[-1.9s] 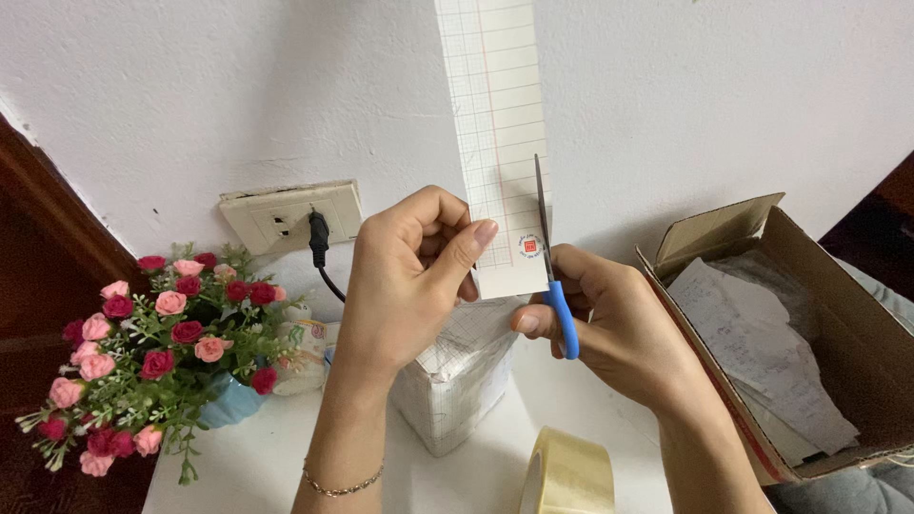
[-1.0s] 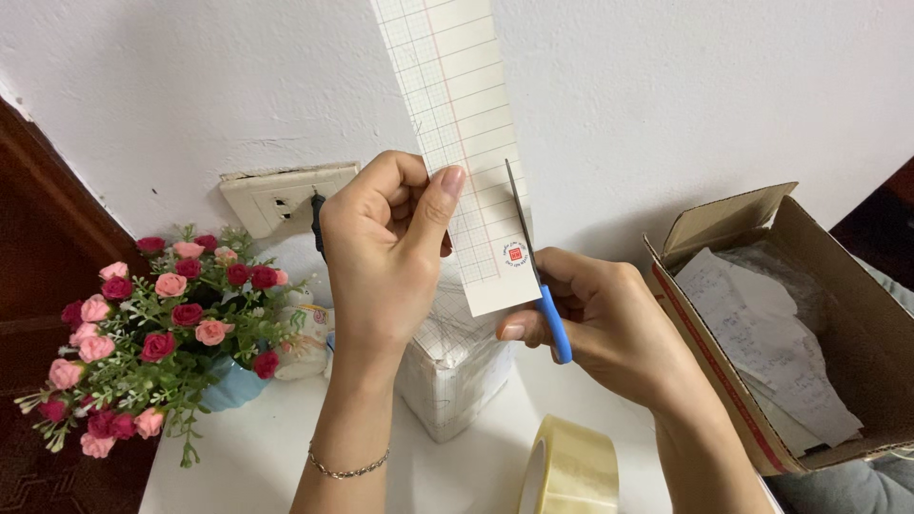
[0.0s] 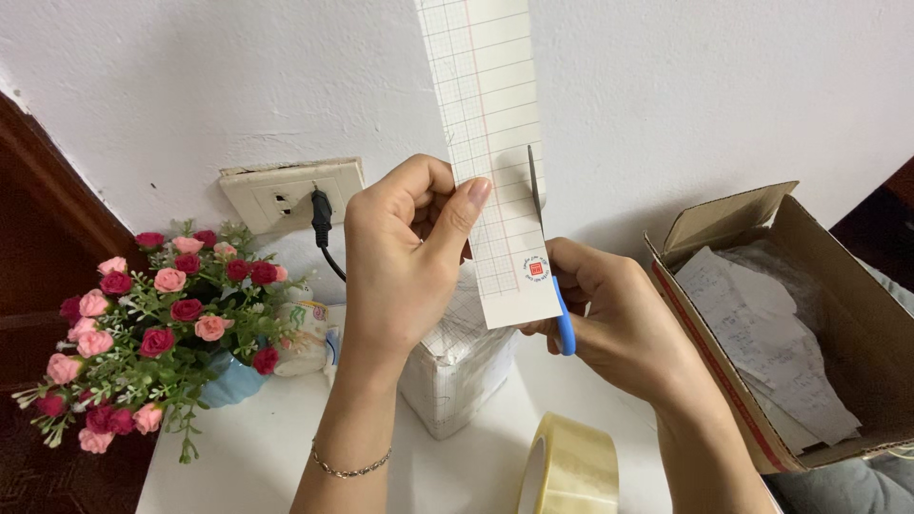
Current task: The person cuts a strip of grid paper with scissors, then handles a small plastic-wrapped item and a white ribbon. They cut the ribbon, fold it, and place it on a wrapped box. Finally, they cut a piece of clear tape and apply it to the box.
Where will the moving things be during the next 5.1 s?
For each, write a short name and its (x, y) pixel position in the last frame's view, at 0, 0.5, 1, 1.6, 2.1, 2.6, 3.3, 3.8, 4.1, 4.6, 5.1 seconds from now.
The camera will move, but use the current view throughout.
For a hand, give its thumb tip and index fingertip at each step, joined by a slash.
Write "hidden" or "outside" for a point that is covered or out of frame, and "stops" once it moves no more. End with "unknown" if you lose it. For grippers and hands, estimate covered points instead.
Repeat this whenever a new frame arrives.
grid paper strip: (491, 143) (489, 145) (508, 155) (515, 158) (497, 180) (492, 193) (493, 197) (522, 196) (522, 201) (525, 206) (539, 208)
blue-handled scissors: (548, 260) (549, 259) (558, 251) (561, 251) (548, 261) (543, 265) (541, 262) (559, 253) (559, 251) (562, 246) (573, 239)
left hand: (486, 178)/(465, 222) (486, 177)/(468, 224) (503, 197)/(479, 241) (508, 201)/(482, 245) (500, 183)/(490, 215) (481, 172)/(470, 217) (481, 168)/(470, 221) (513, 194)/(479, 247) (512, 195)/(485, 247) (516, 193)/(474, 249) (534, 215)/(496, 262)
right hand: (515, 302)/(514, 288) (524, 303)/(516, 294) (525, 300)/(524, 278) (527, 299)/(532, 278) (518, 315)/(520, 282) (509, 319)/(512, 291) (509, 320)/(509, 293) (523, 291)/(538, 291) (526, 291)/(537, 291) (527, 294)/(526, 274) (527, 289)/(530, 264)

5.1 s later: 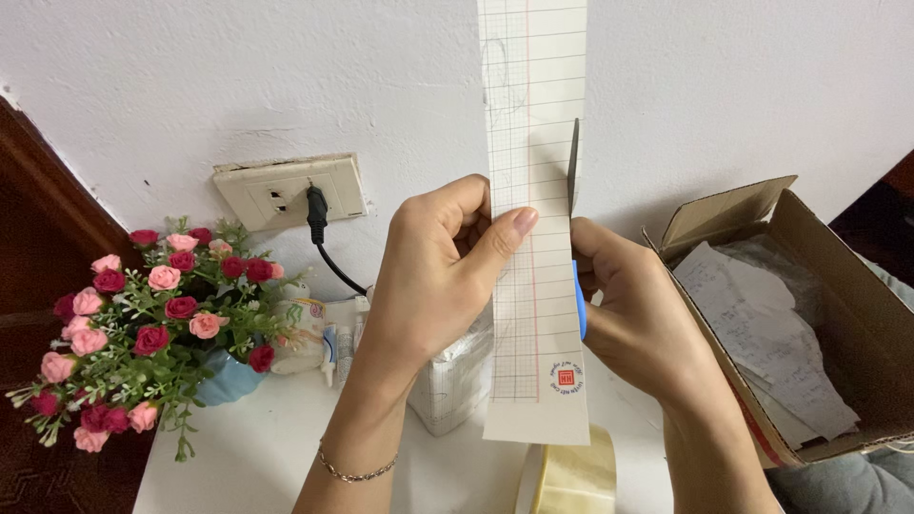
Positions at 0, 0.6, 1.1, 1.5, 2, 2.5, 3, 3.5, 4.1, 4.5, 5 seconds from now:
grid paper strip: (537, 204) (531, 205) (490, 260) (501, 271) (501, 272) (519, 286) (519, 283) (526, 302) (518, 319) (515, 317) (526, 330)
blue-handled scissors: (571, 236) (570, 232) (529, 269) (539, 266) (536, 263) (552, 255) (553, 252) (561, 246) (547, 264) (544, 258) (554, 257)
left hand: (532, 212)/(494, 259) (530, 210)/(506, 250) (472, 163)/(486, 182) (484, 167)/(498, 179) (489, 174)/(502, 181) (515, 187)/(518, 210) (517, 187)/(519, 212) (504, 164)/(498, 220) (487, 166)/(475, 218) (480, 165)/(480, 202) (505, 184)/(497, 224)
right hand: (525, 286)/(528, 261) (530, 282)/(531, 259) (518, 326)/(528, 310) (518, 310)/(524, 309) (524, 308)/(526, 315) (519, 297)/(522, 282) (522, 297)/(525, 286) (522, 291)/(524, 275) (516, 316)/(517, 284) (513, 304)/(513, 280) (509, 307)/(526, 288)

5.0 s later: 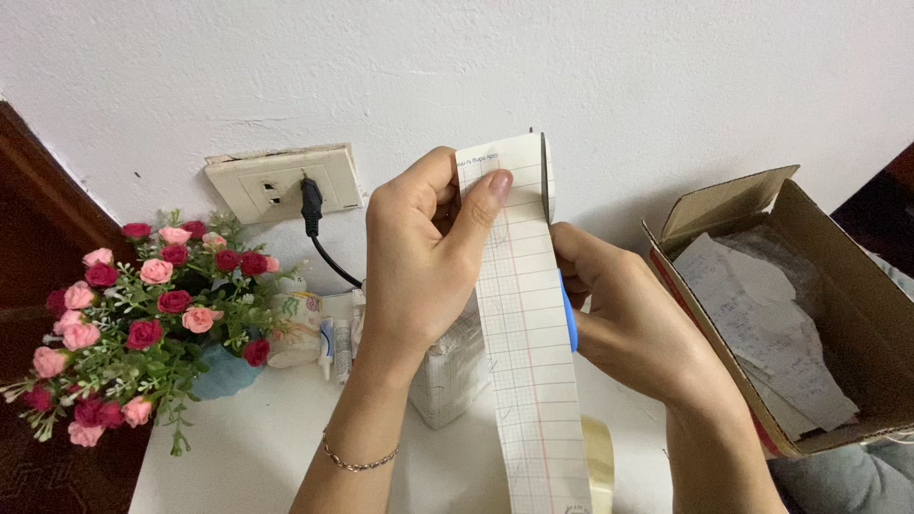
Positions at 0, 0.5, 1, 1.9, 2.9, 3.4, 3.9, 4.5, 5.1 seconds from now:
grid paper strip: (526, 323) (522, 317) (524, 320) (529, 326) (527, 313) (545, 340) (538, 343) (547, 293) (505, 256)
blue-handled scissors: (554, 248) (552, 246) (553, 247) (560, 238) (579, 272) (580, 250) (570, 249) (655, 196) (629, 216)
left hand: (505, 174)/(496, 214) (501, 167)/(498, 205) (502, 171)/(493, 213) (520, 181)/(490, 235) (491, 164)/(500, 193) (548, 204)/(550, 213) (527, 217)/(521, 235) (490, 178)/(496, 181) (405, 152)/(408, 182)
right hand: (508, 299)/(526, 279) (513, 294)/(514, 273) (515, 295)/(515, 274) (528, 295)/(527, 264) (598, 362)/(579, 345) (560, 318)/(551, 303) (550, 321)/(561, 297) (589, 242)/(606, 205) (595, 246)/(599, 236)

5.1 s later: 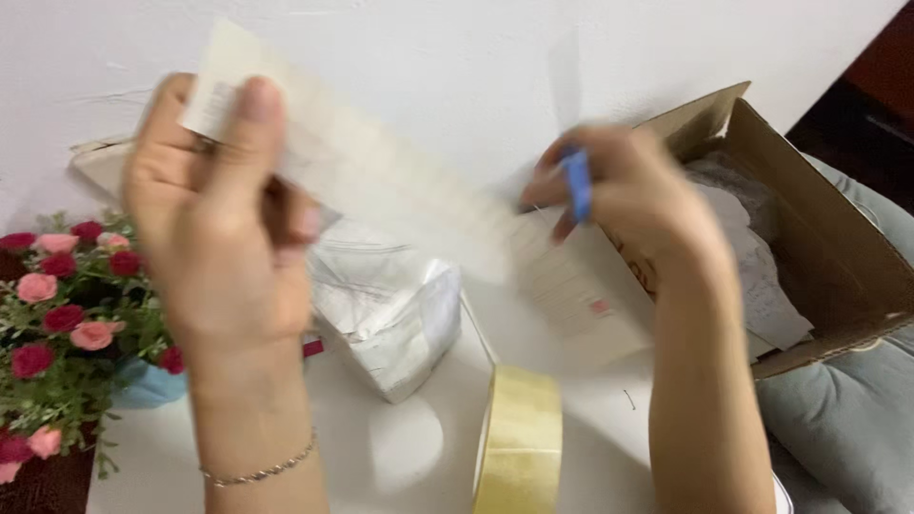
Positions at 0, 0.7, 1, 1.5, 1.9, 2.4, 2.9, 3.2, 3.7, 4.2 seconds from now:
grid paper strip: (428, 214) (808, 276) (731, 296) stops
blue-handled scissors: (574, 150) outside outside outside outside (680, 76) (675, 90) (657, 99) (607, 125) (525, 226)
crumpled wad of clear tape and paper trimmings: hidden hidden hidden hidden (584, 170) (556, 138) (567, 132) (564, 161) (490, 126) (398, 121)
left hand: (262, 101)/(277, 140) (746, 173)/(709, 193) (518, 214)/(523, 210) (523, 204)/(518, 190) (542, 146)/(530, 167) (531, 124)/(557, 137) (528, 122)/(570, 110) (543, 130)/(570, 145) (457, 93)/(478, 114) (345, 89)/(344, 35)
right hand: (541, 190)/(546, 177) outside outside outside (732, 99)/(755, 57) (590, 143)/(620, 87) (596, 153)/(617, 100) (580, 173)/(599, 113) (567, 167)/(569, 117) (523, 270)/(542, 238)

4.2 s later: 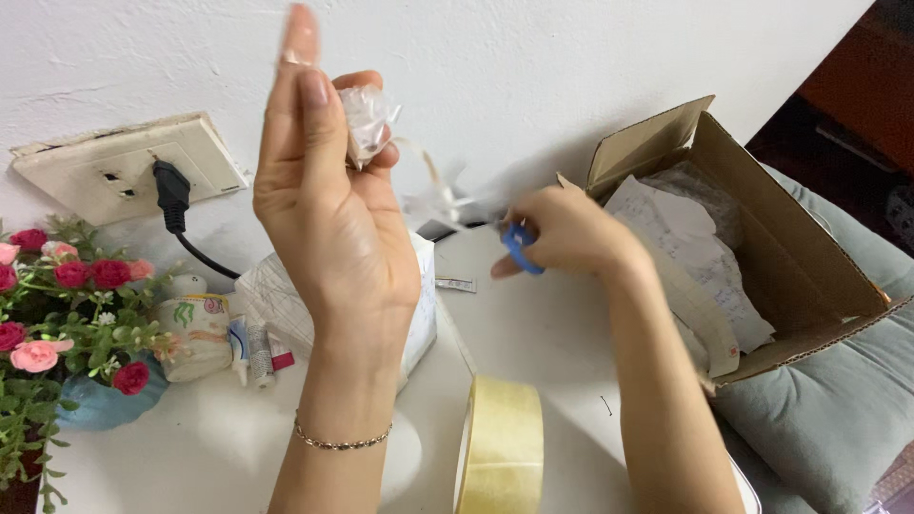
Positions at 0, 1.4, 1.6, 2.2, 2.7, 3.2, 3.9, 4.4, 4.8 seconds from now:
blue-handled scissors: (500, 228) (532, 262) stops
crumpled wad of clear tape and paper trimmings: (367, 121) (464, 128) (488, 131) (885, 110) outside outside outside outside outside
small white paper sliver: hidden hidden hidden hidden outside outside outside outside (868, 164)
left hand: (308, 87)/(306, 29) (413, 115)/(442, 77) (438, 115)/(464, 81) (854, 74)/(876, 44) outside outside outside outside outside
right hand: (498, 271)/(517, 239) (454, 230)/(457, 230) (433, 225)/(430, 199) outside outside outside outside outside (886, 199)/(908, 193)

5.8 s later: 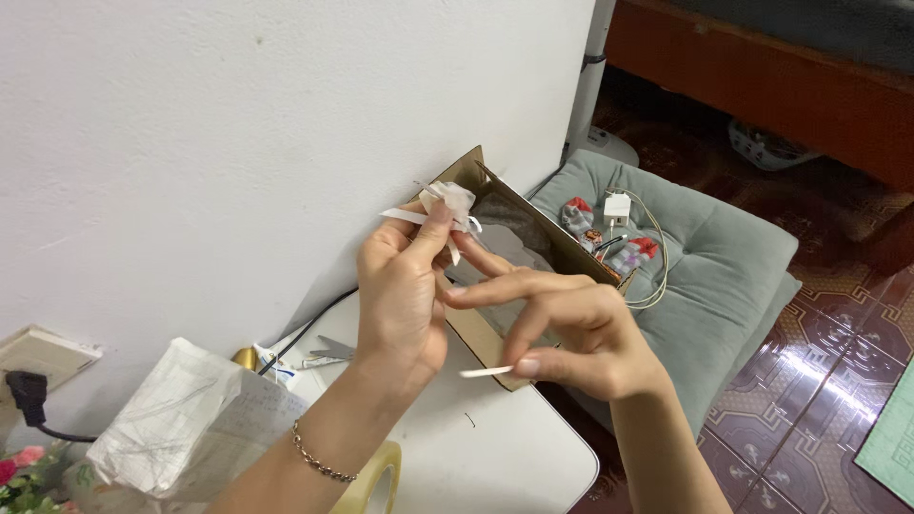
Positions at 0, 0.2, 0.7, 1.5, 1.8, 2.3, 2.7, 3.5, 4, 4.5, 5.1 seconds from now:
crumpled wad of clear tape and paper trimmings: (448, 206) (404, 187) (473, 235) (442, 249) (466, 257) (490, 259) (453, 231) (321, 286) (297, 300) stops
small white paper sliver: (487, 371) (561, 347) (442, 275) (520, 214) (459, 270) hidden hidden hidden hidden hidden hidden
left hand: (441, 200)/(455, 212) (402, 188)/(417, 191) (463, 234)/(465, 234) (436, 236)/(448, 247) (455, 249)/(464, 258) (475, 272)/(483, 273) (434, 237)/(438, 219) (294, 298)/(302, 297) (280, 310)/(298, 314) (275, 310)/(278, 317) (281, 315)/(287, 297)
right hand: (529, 371)/(529, 372) (566, 340)/(562, 350) (462, 287)/(456, 278) (533, 237)/(534, 235) (478, 289)/(478, 294) (482, 290)/(489, 293) (506, 286)/(470, 274) (338, 272)/(334, 263) (306, 291)/(302, 284) (283, 309)/(273, 268) (293, 301)/(286, 276)

